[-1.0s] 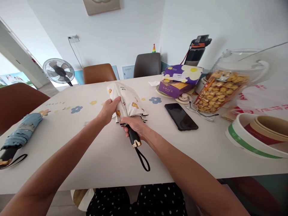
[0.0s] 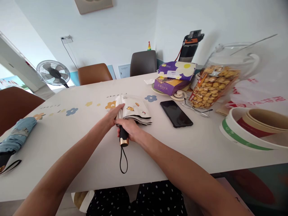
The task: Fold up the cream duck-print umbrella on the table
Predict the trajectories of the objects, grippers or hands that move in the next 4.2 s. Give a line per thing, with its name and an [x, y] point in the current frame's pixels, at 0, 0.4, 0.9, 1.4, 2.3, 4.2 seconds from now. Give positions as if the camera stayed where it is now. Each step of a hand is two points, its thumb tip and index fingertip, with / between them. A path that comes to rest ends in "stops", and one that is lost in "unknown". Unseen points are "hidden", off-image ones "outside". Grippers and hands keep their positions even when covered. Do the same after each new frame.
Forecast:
cream duck-print umbrella: [127, 112] [123, 111] [128, 111] [123, 111] [123, 110] [124, 105]
left hand: [123, 102]/[124, 105] [122, 105]/[126, 108] [134, 106]/[132, 101] [148, 113]/[149, 111] [88, 118]/[95, 113] [119, 97]/[119, 100]
right hand: [113, 122]/[116, 122] [111, 120]/[114, 121] [116, 121]/[117, 121] [120, 117]/[117, 117] [114, 122]/[118, 122] [115, 118]/[119, 120]

